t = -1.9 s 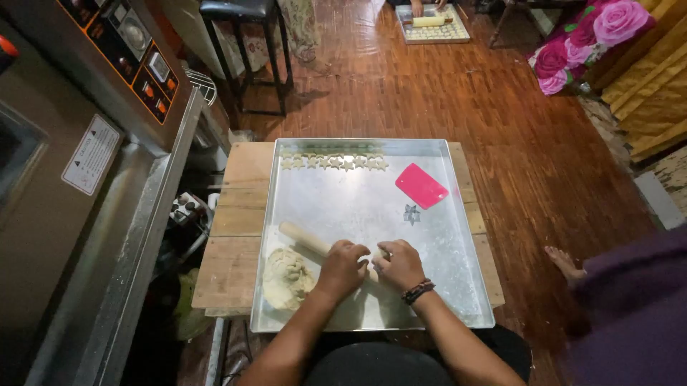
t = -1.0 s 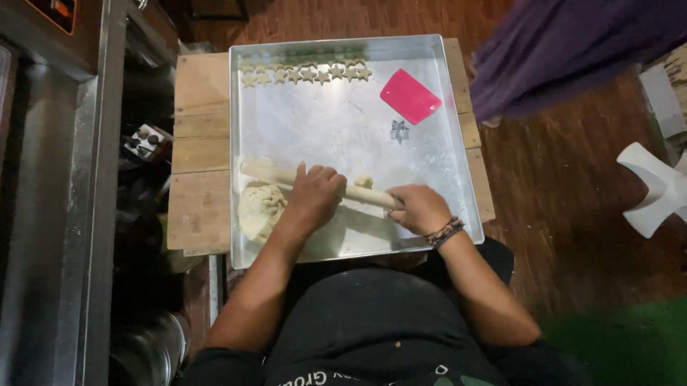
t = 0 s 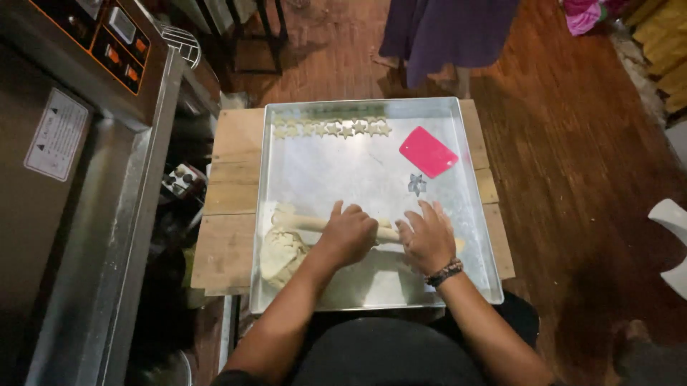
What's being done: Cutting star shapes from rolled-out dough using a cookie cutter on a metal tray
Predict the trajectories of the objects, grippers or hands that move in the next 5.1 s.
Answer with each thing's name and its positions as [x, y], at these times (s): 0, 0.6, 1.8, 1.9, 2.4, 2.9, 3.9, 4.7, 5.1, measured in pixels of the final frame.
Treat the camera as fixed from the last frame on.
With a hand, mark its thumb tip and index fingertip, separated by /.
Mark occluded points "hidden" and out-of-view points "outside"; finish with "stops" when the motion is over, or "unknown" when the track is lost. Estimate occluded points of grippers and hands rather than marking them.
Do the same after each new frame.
wooden rolling pin: [368, 231] [366, 226] [365, 234] [364, 232] [367, 211] [370, 202] [362, 215] [362, 227] [365, 209]
small piece of dough: hidden hidden [382, 229] [382, 227] [386, 218] [386, 207] [385, 217] [385, 226] [385, 216]
left hand: [372, 238]/[370, 236] [382, 204]/[366, 198] [379, 227]/[367, 204] [378, 224]/[367, 201] [381, 182]/[374, 163] [383, 167]/[375, 153] [377, 201]/[364, 178] [377, 217]/[369, 192] [382, 179]/[374, 161]
right hand: [397, 222]/[408, 211] [398, 217]/[404, 199] [395, 243]/[406, 214] [397, 239]/[407, 212] [396, 195]/[414, 172] [400, 180]/[418, 162] [398, 211]/[415, 182] [395, 227]/[416, 200] [399, 191]/[421, 167]

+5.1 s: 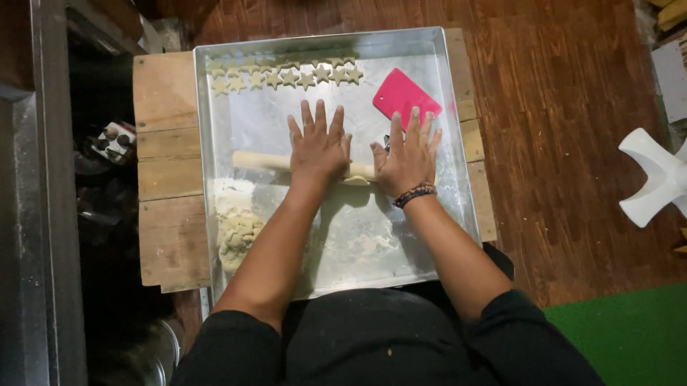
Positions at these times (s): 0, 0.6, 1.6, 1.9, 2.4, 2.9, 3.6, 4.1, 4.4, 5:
wooden rolling pin: [334, 169] [334, 154] [332, 184] [332, 192] [334, 207] [333, 197] [332, 162] [333, 159] [332, 169] [330, 182]
small piece of dough: [357, 176] [354, 156] [356, 181] [353, 185] [352, 192] [355, 188] [352, 182] stops
left hand: [351, 133]/[340, 109] [341, 101]/[330, 86] [342, 166]/[327, 145] [341, 184]/[326, 157] [340, 214]/[328, 182] [344, 195]/[330, 167] [344, 120]/[333, 101] [343, 120]/[331, 102] [344, 146]/[332, 124] [339, 170]/[328, 143]
right hand: [371, 145]/[397, 114] [376, 119]/[399, 95] [378, 173]/[391, 146] [375, 192]/[389, 160] [370, 222]/[389, 186] [374, 208]/[393, 172] [374, 134]/[400, 106] [377, 132]/[399, 106] [379, 154]/[397, 126] [369, 190]/[393, 155]

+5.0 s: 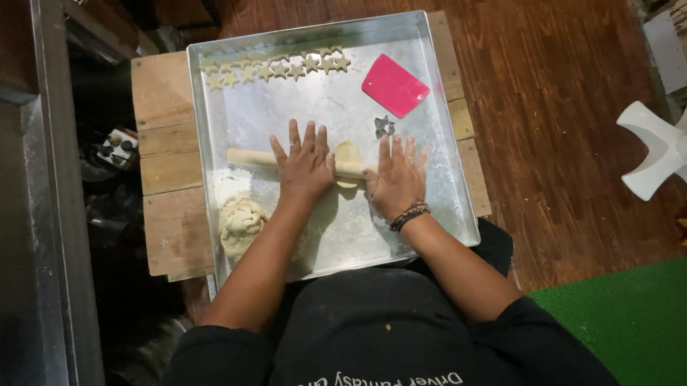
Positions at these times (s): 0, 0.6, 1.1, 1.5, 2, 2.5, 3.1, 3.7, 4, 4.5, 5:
wooden rolling pin: [325, 166] [323, 184] [321, 180] [319, 165] [318, 147] [319, 151] [321, 169] [323, 183] [321, 193] [321, 190] [319, 162]
left hand: [333, 154]/[322, 129] [329, 189]/[319, 161] [332, 174]/[316, 152] [328, 136]/[313, 119] [319, 101]/[303, 87] [323, 117]/[308, 102] [330, 154]/[314, 133] [333, 188]/[319, 159] [331, 210]/[321, 181] [330, 201]/[320, 175] [330, 136]/[314, 119]
right hand: [364, 171]/[384, 136] [359, 217]/[379, 177] [364, 186]/[380, 153] [357, 140]/[375, 109] [352, 104]/[372, 78] [355, 116]/[371, 89] [363, 157]/[379, 125] [362, 198]/[383, 159] [364, 228]/[385, 186] [364, 215]/[385, 178] [357, 142]/[377, 111]

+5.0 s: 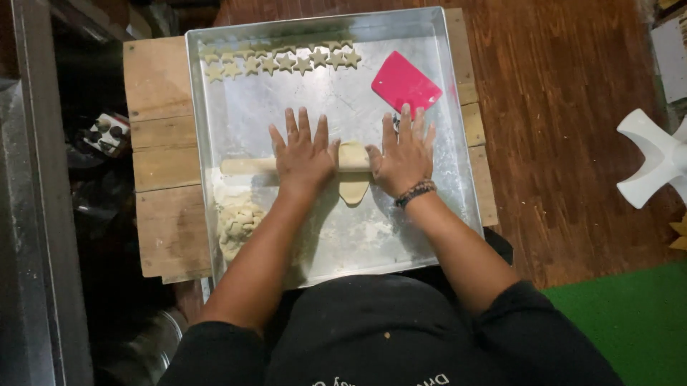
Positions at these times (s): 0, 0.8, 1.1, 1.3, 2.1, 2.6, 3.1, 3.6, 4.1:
wooden rolling pin: [325, 164] [324, 146] [325, 159] [326, 167] [327, 195] [325, 200] [327, 171] [331, 150] [332, 149]
left hand: [339, 138]/[321, 118] [333, 101]/[314, 86] [336, 135]/[319, 116] [337, 151]/[321, 128] [342, 219]/[326, 184] [336, 224]/[324, 194] [342, 159]/[320, 134] [341, 108]/[323, 92] [340, 103]/[320, 88]
right hand: [367, 146]/[388, 113] [365, 106]/[386, 79] [372, 138]/[384, 106] [373, 157]/[384, 123] [370, 230]/[388, 191] [372, 237]/[390, 201] [367, 164]/[389, 131] [365, 116]/[386, 89] [365, 113]/[386, 85]

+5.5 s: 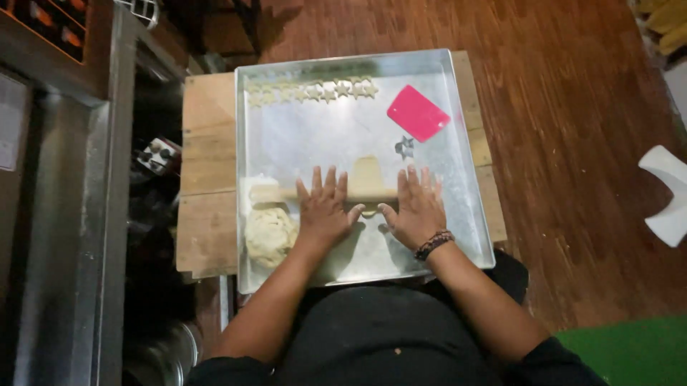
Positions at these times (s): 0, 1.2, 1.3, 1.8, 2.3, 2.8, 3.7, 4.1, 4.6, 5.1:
wooden rolling pin: [347, 195] [345, 187] [346, 182] [346, 164] [351, 158] [350, 166] [349, 193] [347, 206] [345, 208] [347, 198]
left hand: [366, 207]/[345, 176] [357, 180]/[343, 159] [357, 166]/[344, 147] [358, 126]/[345, 110] [354, 110]/[337, 99] [358, 137]/[339, 123] [361, 208]/[341, 177] [358, 234]/[341, 199] [347, 240]/[337, 208] [347, 240]/[346, 219]
right hand: [380, 208]/[401, 172] [384, 186]/[404, 152] [384, 172]/[404, 141] [379, 130]/[403, 109] [382, 114]/[402, 99] [382, 142]/[401, 119] [385, 209]/[404, 176] [384, 233]/[402, 201] [394, 229]/[399, 217] [406, 222]/[405, 204]

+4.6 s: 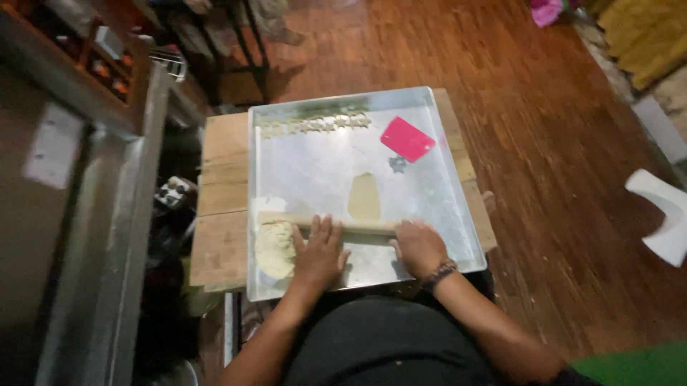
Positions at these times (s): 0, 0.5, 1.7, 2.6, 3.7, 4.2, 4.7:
wooden rolling pin: [347, 225] [349, 216] [444, 184] [444, 184] [444, 184] [444, 184] [445, 176]
metal star cookie cutter: [397, 164] [397, 164] [398, 172] [375, 185] [366, 189] stops
left hand: [349, 252]/[339, 223] [349, 251]/[348, 229] [363, 303]/[369, 299] [365, 277]/[363, 262] [362, 199]/[357, 182] [362, 196]/[359, 183] [363, 203]/[355, 181]
right hand: [393, 243]/[397, 231] [404, 235]/[401, 219] [400, 178]/[398, 157] [371, 192]/[371, 173] [370, 195]/[385, 161] [370, 195]/[385, 159] [434, 203]/[445, 197]

